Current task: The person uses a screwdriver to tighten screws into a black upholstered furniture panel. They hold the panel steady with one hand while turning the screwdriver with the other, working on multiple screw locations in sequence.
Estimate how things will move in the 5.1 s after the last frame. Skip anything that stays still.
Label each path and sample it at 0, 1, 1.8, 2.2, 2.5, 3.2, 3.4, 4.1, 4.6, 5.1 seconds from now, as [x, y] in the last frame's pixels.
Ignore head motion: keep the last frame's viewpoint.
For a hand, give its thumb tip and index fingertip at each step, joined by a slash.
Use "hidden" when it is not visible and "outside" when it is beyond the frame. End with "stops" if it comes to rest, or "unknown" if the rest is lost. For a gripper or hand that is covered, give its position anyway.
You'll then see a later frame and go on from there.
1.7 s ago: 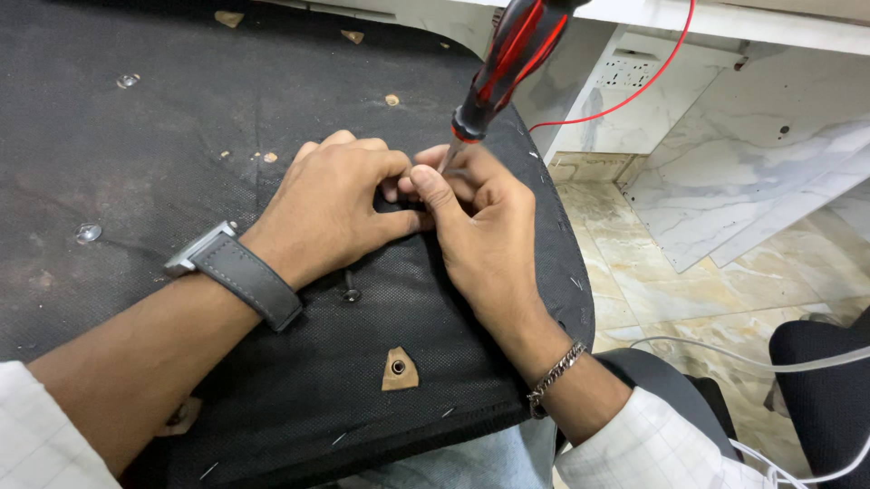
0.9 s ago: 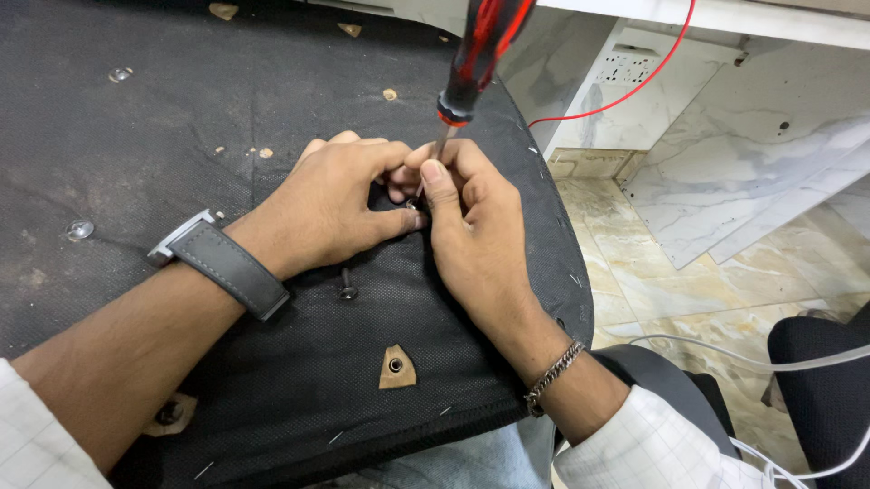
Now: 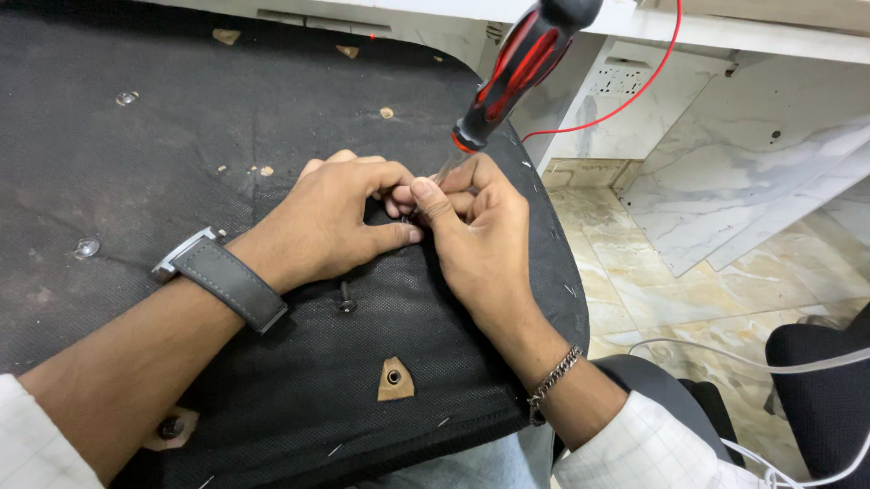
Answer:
red and black screwdriver: [481, 120] [454, 94] [456, 100] [412, 90] [380, 131] [502, 119] [525, 133] [578, 142] [512, 125] [470, 117]
left hand: [418, 240]/[406, 207] [419, 240]/[396, 214] [421, 242]/[406, 210] [425, 244]/[405, 219] [426, 238]/[413, 217] [420, 225]/[404, 213] [433, 229]/[407, 212] [437, 243]/[395, 227] [423, 235]/[406, 221] [414, 232]/[398, 221]
right hand: [421, 182]/[433, 191] [422, 185]/[434, 171] [421, 181]/[415, 178] [416, 190]/[425, 181] [449, 188]/[433, 168] [454, 191]/[453, 175] [466, 169]/[457, 172] [509, 154]/[499, 164] [448, 169]/[449, 172] [419, 181]/[437, 191]

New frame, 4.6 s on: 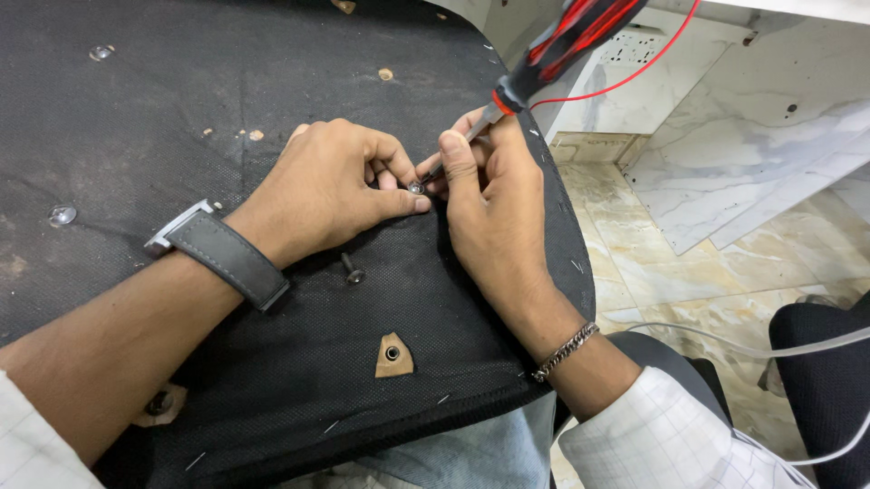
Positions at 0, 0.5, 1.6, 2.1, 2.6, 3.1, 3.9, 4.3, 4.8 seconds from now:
red and black screwdriver: [519, 86] [474, 75] [467, 82] [438, 72] [472, 60] [437, 99] [496, 87] [485, 94] [475, 93]
silver screw: [416, 187] [414, 186] [411, 183] [410, 186] [409, 188] [381, 164] [336, 127] hidden hidden
left hand: [421, 207]/[403, 192] [412, 203]/[395, 191] [414, 202]/[383, 198] [411, 201]/[390, 197] [414, 207]/[384, 199] [406, 199]/[381, 196] [355, 138]/[336, 136] [404, 203]/[397, 180] [420, 204]/[398, 192]
right hand: [449, 134]/[450, 138] [418, 147]/[438, 158] [422, 152]/[421, 165] [413, 152]/[431, 154] [422, 148]/[422, 153] [405, 161]/[428, 170] [432, 147]/[434, 143] [421, 156]/[441, 159] [435, 143]/[430, 142]

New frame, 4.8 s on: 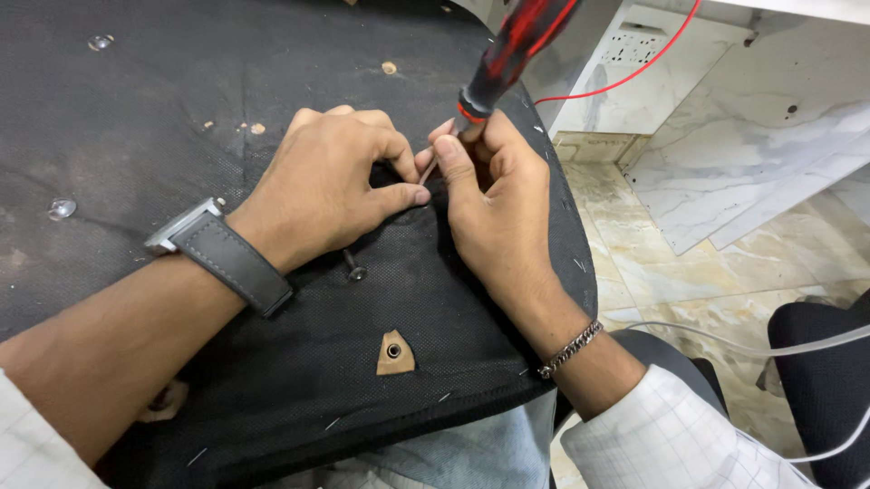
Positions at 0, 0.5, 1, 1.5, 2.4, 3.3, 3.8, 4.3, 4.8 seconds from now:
red and black screwdriver: [484, 90] [478, 97] [474, 81] [493, 94] [510, 102] [506, 100] [510, 102] stops
right hand: [443, 139]/[438, 138] [440, 136]/[434, 139] [453, 128]/[429, 134] [440, 141]/[452, 134] [462, 137]/[439, 140] [447, 143]/[446, 147] stops

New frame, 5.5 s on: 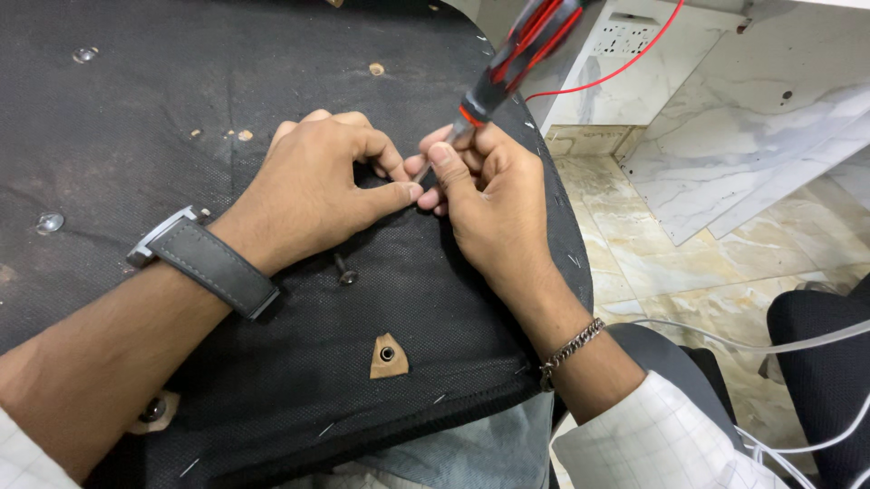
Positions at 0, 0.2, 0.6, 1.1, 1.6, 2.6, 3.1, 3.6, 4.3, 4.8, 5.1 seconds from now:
red and black screwdriver: [485, 96] [483, 101] [490, 100] [489, 91] [502, 109] [506, 125] [505, 122] [492, 101] [427, 62] [446, 77] [437, 73]
right hand: [435, 142]/[426, 144] [423, 146]/[427, 149] [426, 144]/[428, 149] [436, 148]/[433, 145] [435, 144]/[423, 136] [418, 163]/[427, 171] [420, 169]/[431, 185] [425, 155]/[423, 156] [415, 125]/[392, 112] [407, 132]/[406, 143] [415, 133]/[404, 148]

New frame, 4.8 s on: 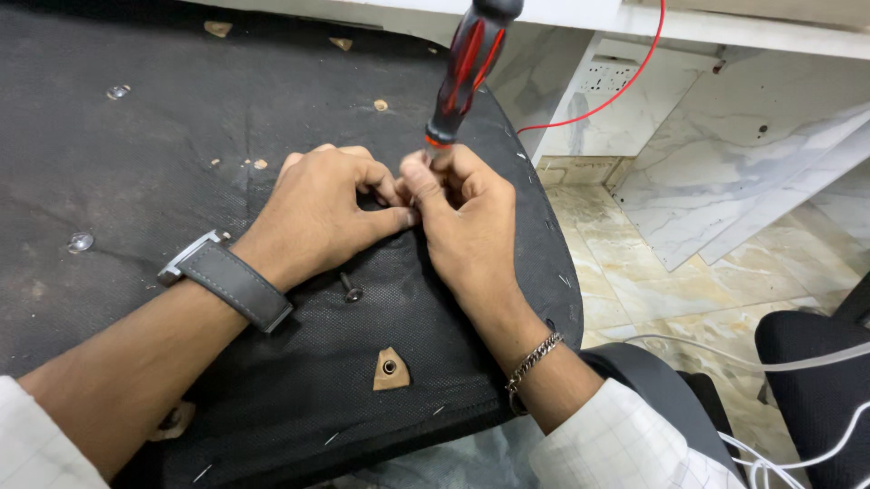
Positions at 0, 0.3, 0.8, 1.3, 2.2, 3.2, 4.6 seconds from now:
left hand: [408, 218]/[394, 204] [409, 218]/[390, 208] [407, 218]/[392, 199] [416, 220]/[385, 209] [407, 215]/[388, 203] [412, 219]/[386, 208] [413, 218]/[387, 221]
right hand: [412, 165]/[410, 175] [419, 167]/[408, 179] [412, 166]/[409, 179] [427, 163]/[408, 154] [415, 165]/[402, 168] [430, 165]/[403, 144] [432, 170]/[408, 167]

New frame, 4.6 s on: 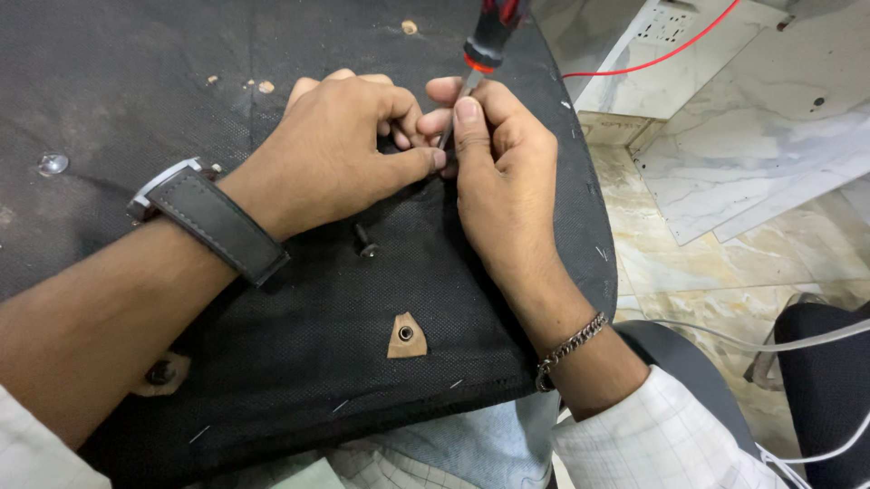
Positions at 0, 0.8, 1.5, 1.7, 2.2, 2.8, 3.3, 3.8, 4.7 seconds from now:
left hand: [434, 162]/[403, 163] [430, 164]/[404, 151] [432, 165]/[410, 156] [428, 170]/[406, 156] [425, 158]/[398, 154] [424, 165]/[403, 155] [431, 158]/[415, 141] [428, 158]/[408, 148] [429, 160]/[414, 149]
right hand: [463, 103]/[434, 98] [465, 97]/[440, 99] [449, 98]/[450, 116] [442, 101]/[456, 124] [448, 102]/[443, 107] [434, 114]/[456, 134] [443, 106]/[431, 107] [451, 104]/[430, 101] [462, 97]/[438, 97]

